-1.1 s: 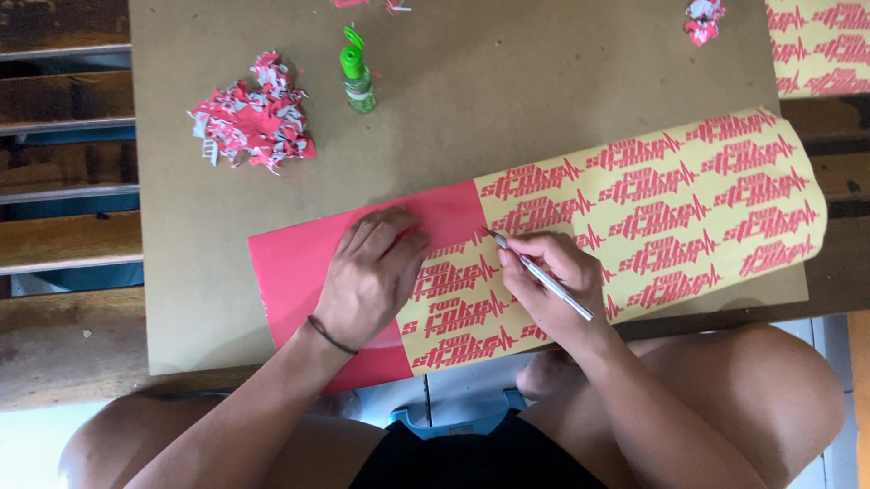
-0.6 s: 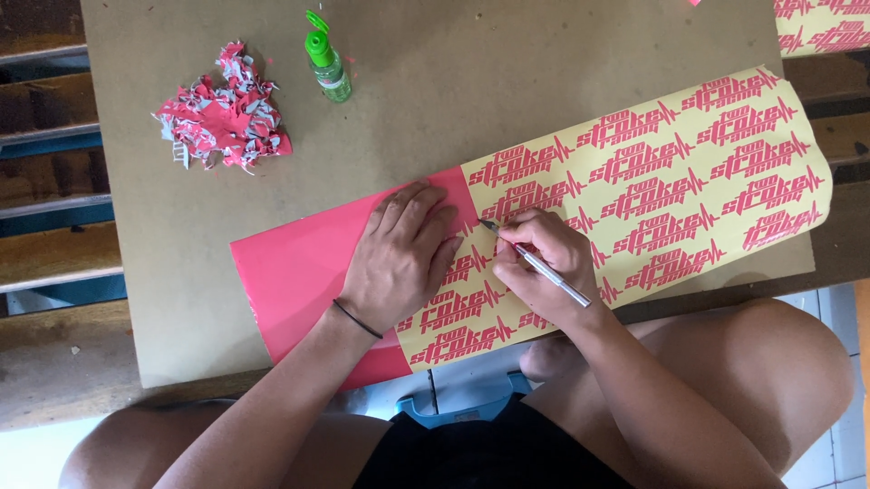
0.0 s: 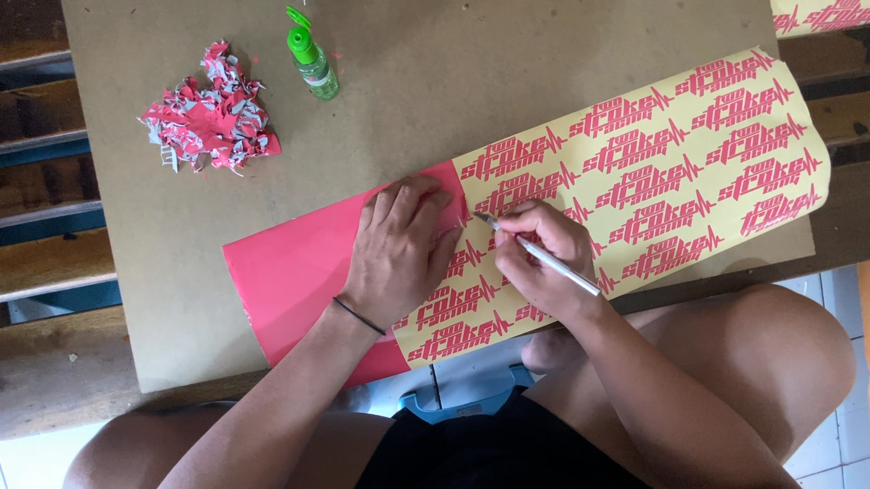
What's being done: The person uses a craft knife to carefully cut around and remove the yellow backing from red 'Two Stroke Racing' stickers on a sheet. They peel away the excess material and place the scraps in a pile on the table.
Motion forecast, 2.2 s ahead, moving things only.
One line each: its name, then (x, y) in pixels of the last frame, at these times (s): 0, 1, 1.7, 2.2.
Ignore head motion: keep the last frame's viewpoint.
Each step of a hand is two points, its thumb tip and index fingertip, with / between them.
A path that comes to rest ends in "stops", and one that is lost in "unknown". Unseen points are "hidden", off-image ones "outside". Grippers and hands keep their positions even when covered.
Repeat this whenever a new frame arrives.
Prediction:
silver craft knife: (538, 253) (528, 239) (520, 254) (516, 252)
left hand: (453, 232)/(445, 202) (438, 210)/(432, 207) (435, 213)/(427, 215) (436, 214)/(427, 218)
right hand: (498, 237)/(501, 228) (494, 221)/(492, 210) (482, 237)/(476, 229) (475, 237)/(472, 229)

